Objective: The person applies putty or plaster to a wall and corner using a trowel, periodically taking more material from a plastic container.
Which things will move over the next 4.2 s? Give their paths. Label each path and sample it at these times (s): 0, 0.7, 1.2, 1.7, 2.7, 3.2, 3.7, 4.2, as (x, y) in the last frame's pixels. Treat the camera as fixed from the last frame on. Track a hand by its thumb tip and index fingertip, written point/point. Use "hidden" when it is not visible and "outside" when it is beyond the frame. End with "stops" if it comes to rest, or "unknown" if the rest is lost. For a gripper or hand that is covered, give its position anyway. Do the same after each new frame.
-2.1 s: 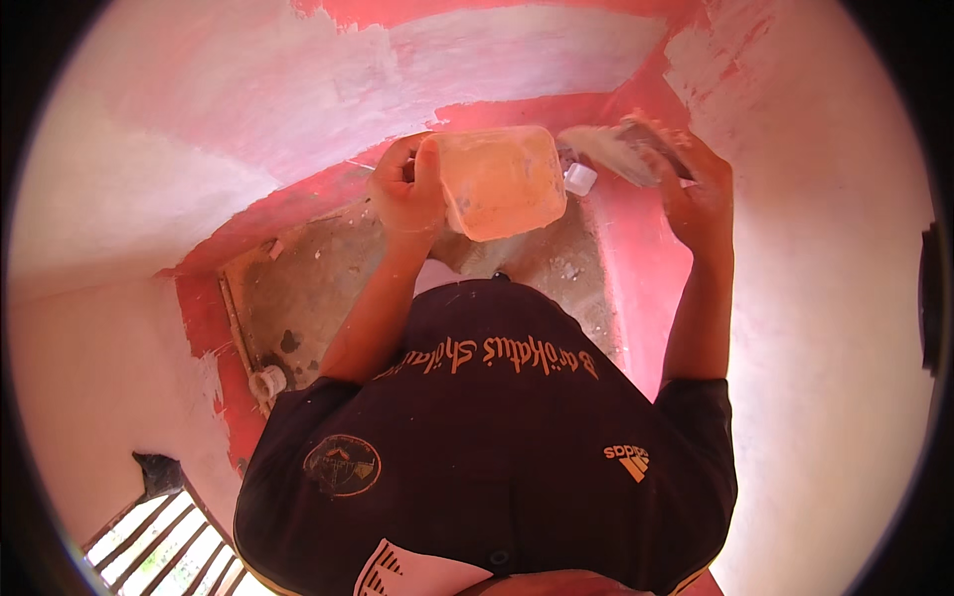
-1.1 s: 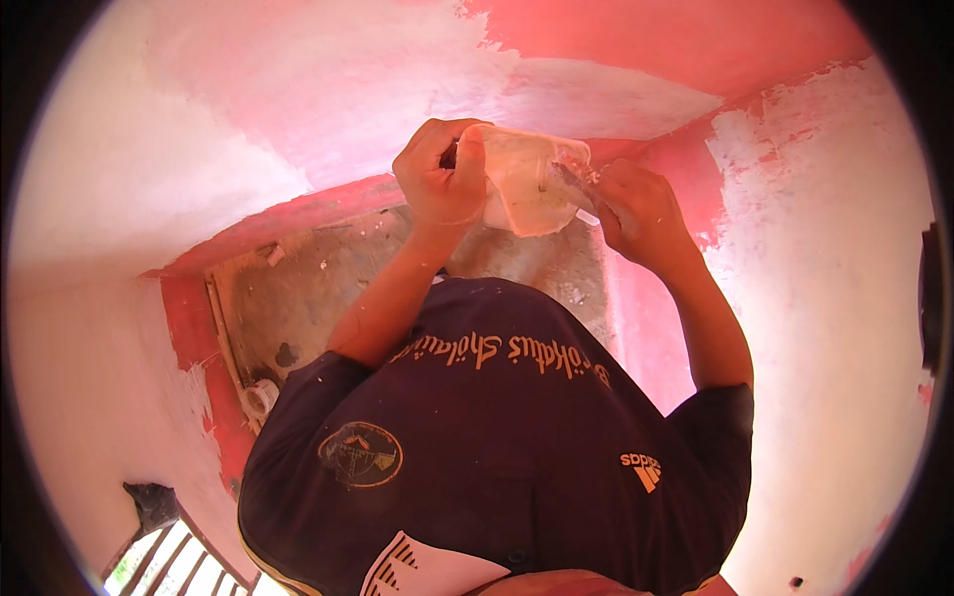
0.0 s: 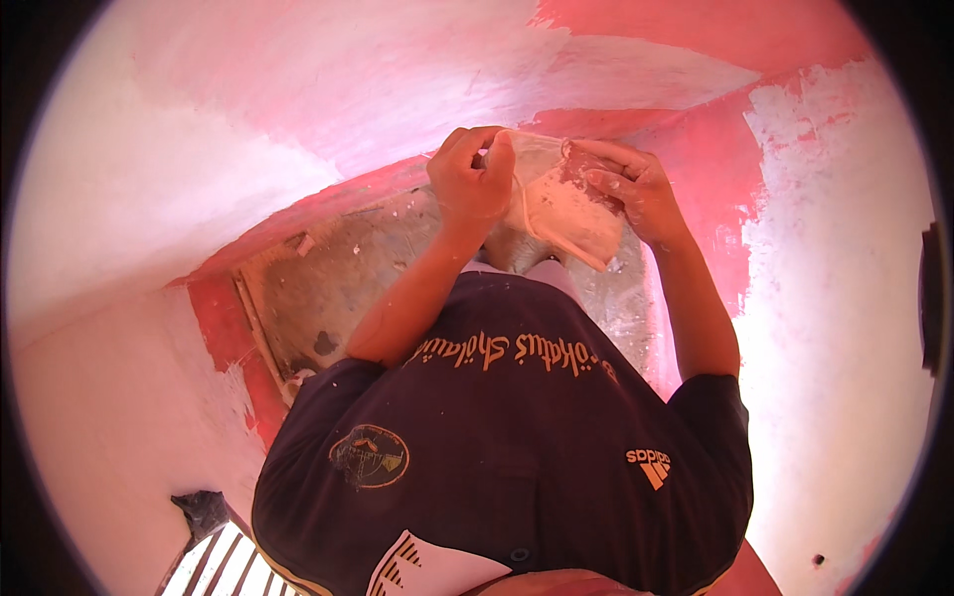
translucent plastic putty container: (543, 182) (489, 147) (393, 185) (361, 189) (357, 183) (353, 190) (341, 199) (344, 196)
flat putty trowel: (577, 213) (636, 145) (582, 86) (613, 82) (631, 74) (625, 72) (659, 69) (660, 88)
left hand: (498, 135)/(499, 134) (448, 163)/(449, 149) (356, 213)/(358, 201) (319, 214)/(325, 203) (311, 199)/(324, 184) (307, 194)/(331, 175) (303, 197)/(312, 180) (286, 195)/(314, 175)
right hand: (590, 175)/(574, 147) (644, 157)/(651, 143) (566, 99)/(574, 93) (597, 98)/(593, 92) (607, 87)/(598, 87) (593, 88)/(589, 85) (639, 82)/(624, 87) (640, 96)/(637, 91)

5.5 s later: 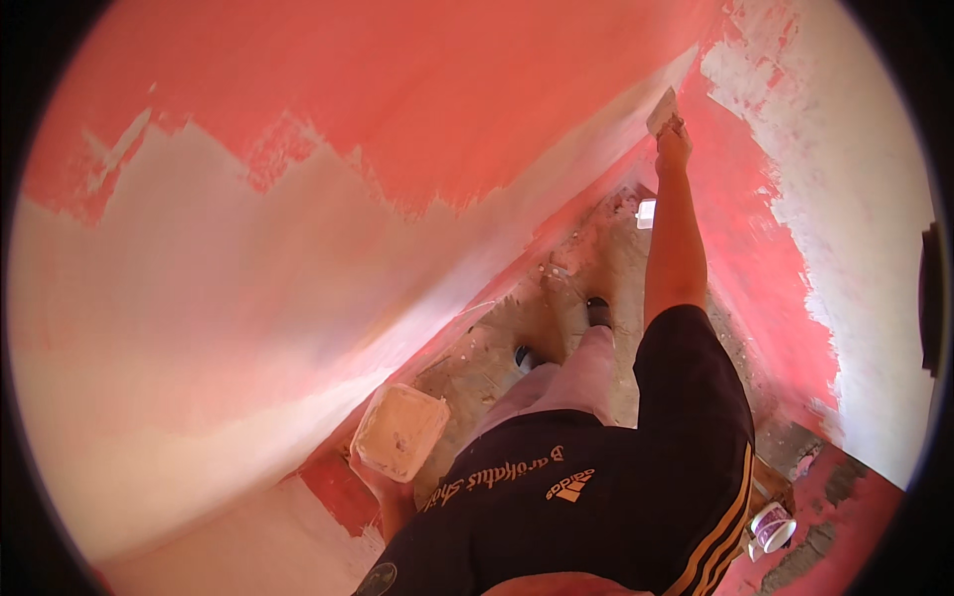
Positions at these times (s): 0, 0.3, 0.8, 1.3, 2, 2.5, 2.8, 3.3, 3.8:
translucent plastic putty container: (400, 431) (421, 417) (479, 389) (491, 379) (446, 409) (432, 420) (426, 429) (426, 433) (423, 426)
flat putty trowel: (663, 112) (521, 219) (618, 122) (654, 96) (604, 122) (637, 107) (505, 256) (469, 260) (506, 200)
left hand: (359, 438)/(373, 416) (371, 434)/(386, 409) (431, 407)/(443, 374) (439, 398)/(451, 366) (397, 422)/(412, 394) (381, 446)/(393, 417) stops
right hand: (667, 123)/(651, 124) (536, 236)/(537, 228) (602, 146)/(599, 139) (643, 117)/(639, 109) (599, 145)/(593, 140) (617, 138)/(611, 137) (528, 262)/(522, 263) (494, 267)/(492, 251) (506, 237)/(502, 220)

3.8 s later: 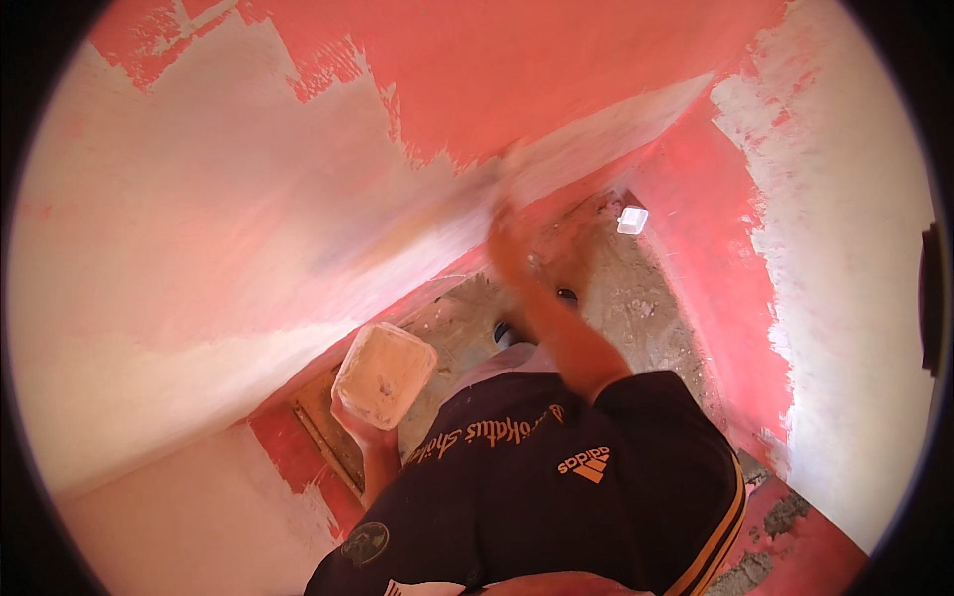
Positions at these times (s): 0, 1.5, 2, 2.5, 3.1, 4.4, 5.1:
translucent plastic putty container: (385, 374) (489, 340) (479, 357) (430, 363) (397, 389) (391, 391) (389, 383)
flat putty trowel: (507, 170) (528, 172) (615, 119) (665, 130) (663, 108) (479, 221) (529, 204)
left hand: (335, 389)/(354, 363) (440, 361)/(451, 327) (433, 379)/(439, 347) (379, 381)/(393, 352) (350, 406)/(365, 379) (342, 408)/(357, 380) (338, 405)/(352, 376)
right hand: (499, 205)/(499, 188) (532, 198)/(537, 178) (607, 129)/(621, 116) (646, 140)/(640, 144) (660, 119)/(655, 121) (478, 233)/(477, 218) (543, 215)/(542, 213)

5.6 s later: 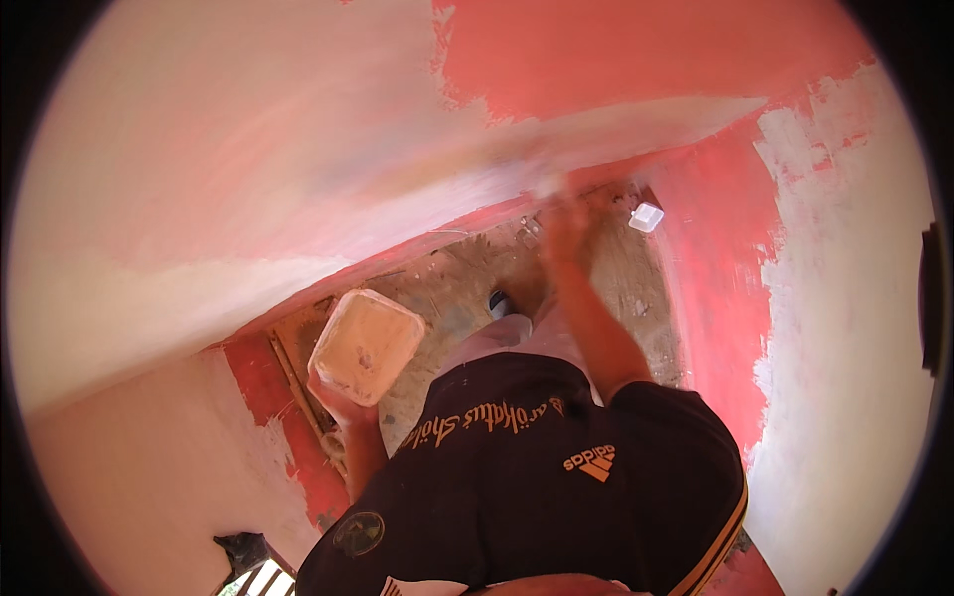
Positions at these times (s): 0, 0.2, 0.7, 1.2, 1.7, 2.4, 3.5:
translucent plastic putty container: (367, 346) (368, 348) (368, 346) (380, 341) (470, 307) (519, 275) (545, 277)
flat putty trowel: (552, 186) (627, 130) (706, 124) (652, 156) (580, 189) (691, 164) (643, 138)
left hand: (314, 360)/(332, 330) (314, 364)/(331, 336) (315, 363)/(334, 333) (319, 351)/(342, 322) (413, 318)/(431, 287) (471, 275)/(480, 247) (496, 277)/(512, 249)
right hand: (555, 199)/(556, 189) (582, 152)/(591, 139) (702, 139)/(697, 129) (650, 172)/(642, 166) (584, 193)/(573, 179) (690, 158)/(686, 149) (654, 159)/(655, 140)

